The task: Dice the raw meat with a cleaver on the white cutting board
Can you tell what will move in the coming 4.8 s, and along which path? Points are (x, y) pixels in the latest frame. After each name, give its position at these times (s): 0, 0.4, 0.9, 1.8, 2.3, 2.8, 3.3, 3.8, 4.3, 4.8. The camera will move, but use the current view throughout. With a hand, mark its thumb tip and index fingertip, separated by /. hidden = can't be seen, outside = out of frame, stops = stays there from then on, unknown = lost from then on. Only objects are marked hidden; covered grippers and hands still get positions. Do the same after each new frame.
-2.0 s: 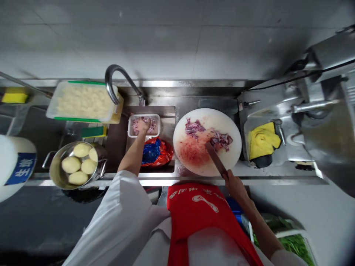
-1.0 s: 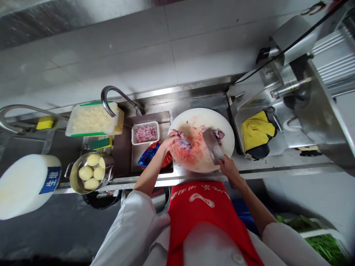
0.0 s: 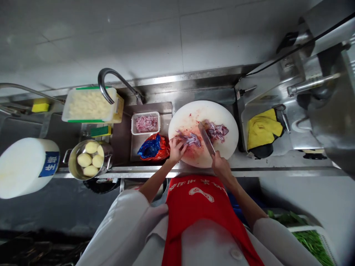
steel cleaver: (206, 139) (196, 135) (193, 128) (188, 129) (191, 128) (193, 117) (195, 145) (205, 133) (183, 123) (198, 129)
raw meat chunk: (189, 140) (187, 141) (188, 140) (187, 141) (186, 140) (188, 145) (184, 143) (187, 142) (179, 152) (183, 142)
left hand: (187, 145)/(187, 141) (186, 147)/(188, 147) (186, 148)/(187, 149) (192, 144)/(194, 143) (191, 145)/(192, 144) (183, 146)/(184, 145) (181, 144)/(177, 143) (187, 142)/(185, 144) (177, 151)/(175, 154) (181, 140)/(180, 143)
right hand: (212, 156)/(213, 156) (204, 152)/(204, 149) (201, 146)/(203, 145) (198, 146)/(199, 142) (200, 145)/(201, 143) (197, 142)/(200, 140) (203, 158)/(204, 156) (212, 148)/(213, 147) (193, 141)/(196, 138) (205, 145)/(207, 144)

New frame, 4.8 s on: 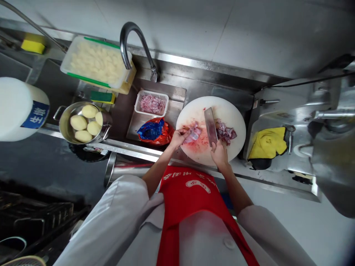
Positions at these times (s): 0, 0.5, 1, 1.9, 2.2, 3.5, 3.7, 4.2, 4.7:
steel cleaver: (211, 126) (196, 117) (193, 116) (211, 138) (210, 135) (237, 148) (240, 151) (240, 152) (210, 147)
raw meat chunk: (192, 134) (190, 137) (185, 137) (192, 137) (191, 136) (192, 134) (192, 134) (192, 134) (195, 136)
small raw meat piece: hidden hidden hidden hidden hidden (211, 134) (216, 134) (210, 134) (204, 110)
left hand: (192, 132)/(189, 135) (188, 136)/(184, 138) (185, 137)/(180, 139) (195, 124)/(197, 123) (193, 141)/(195, 138) (209, 142)/(211, 143) (219, 137)/(222, 135) (208, 137)/(212, 135) unknown
right hand: (214, 144)/(215, 143) (201, 136)/(203, 134) (200, 133)/(201, 133) (216, 153)/(217, 152) (215, 152)/(216, 151) (234, 166)/(232, 166) (236, 168)/(234, 168) (236, 169)/(234, 169) (218, 164)/(217, 164)

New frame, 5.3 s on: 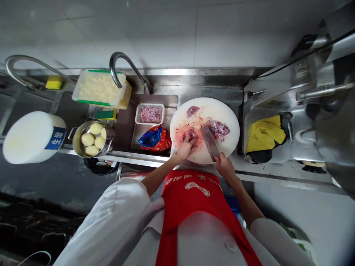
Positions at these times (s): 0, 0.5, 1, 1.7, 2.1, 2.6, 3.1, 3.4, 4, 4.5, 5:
steel cleaver: (210, 143) (201, 140) (197, 139) (187, 120) (182, 128) (214, 136) (212, 141) (206, 140) (208, 121) (194, 138) (186, 130)
raw meat chunk: (190, 137) (189, 138) (185, 140) (184, 140) (183, 138) (189, 137) (192, 140) (190, 140) (186, 139) (187, 140) (183, 139)
left hand: (194, 143)/(195, 137) (183, 142)/(184, 141) (179, 141)/(180, 140) (178, 141)/(178, 143) (183, 140)/(183, 140) (188, 141)/(195, 134) (190, 142)/(193, 137) (191, 146)/(193, 143) (185, 143)/(185, 138) (189, 145)/(191, 143) (183, 143)/(181, 132)
right hand: (217, 157)/(218, 158) (209, 154)/(210, 151) (205, 151)/(205, 148) (193, 141)/(196, 140) (189, 144)/(190, 142) (216, 153)/(216, 154) (215, 159)/(215, 159) (208, 157)/(209, 157) (196, 147)/(201, 147) (193, 154)/(196, 153) (186, 145)/(190, 145)

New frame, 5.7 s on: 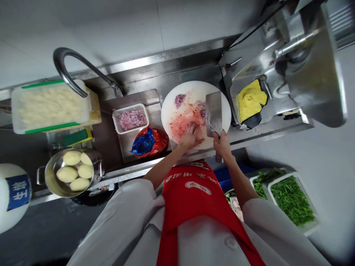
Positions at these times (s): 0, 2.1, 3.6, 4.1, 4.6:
steel cleaver: (214, 113) (209, 130) (182, 117) (183, 104) (184, 107)
small raw meat piece: (180, 100) hidden (187, 128) (186, 128) (183, 129)
right hand: (215, 134)/(215, 133) (215, 146)/(215, 148) (194, 127)/(195, 125) (194, 127)/(196, 126) (194, 130)/(196, 129)

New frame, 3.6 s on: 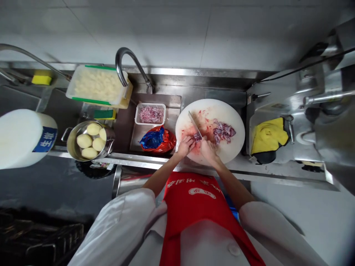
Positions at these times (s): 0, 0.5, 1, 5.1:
steel cleaver: (195, 126) (200, 115) (200, 118) (222, 137)
left hand: (195, 141)/(197, 140) (193, 141)/(193, 140) (185, 138)/(186, 137) unknown
right hand: (202, 139)/(204, 138) (203, 139)/(205, 138) (202, 141)/(204, 141) (225, 151)/(225, 152)

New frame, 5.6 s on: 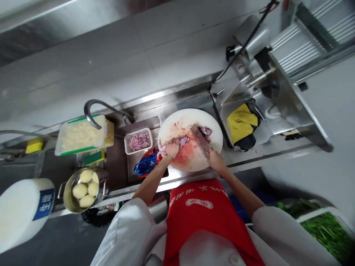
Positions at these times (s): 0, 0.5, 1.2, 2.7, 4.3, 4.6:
steel cleaver: (200, 141) (191, 130) (179, 127) (185, 129) (188, 124) (178, 130)
long raw meat piece: (175, 143) (181, 147) (178, 146) (181, 147) (147, 180) (153, 154)
left hand: (183, 145)/(181, 140) (184, 147)/(185, 146) (188, 146)/(190, 147) (184, 149)/(183, 146) (149, 179)/(147, 181) (157, 156)/(155, 156)
right hand: (207, 153)/(208, 153) (200, 147)/(201, 146) (190, 140)/(192, 139) (194, 143)/(196, 140) (196, 137)/(199, 134) (188, 142)/(190, 140)

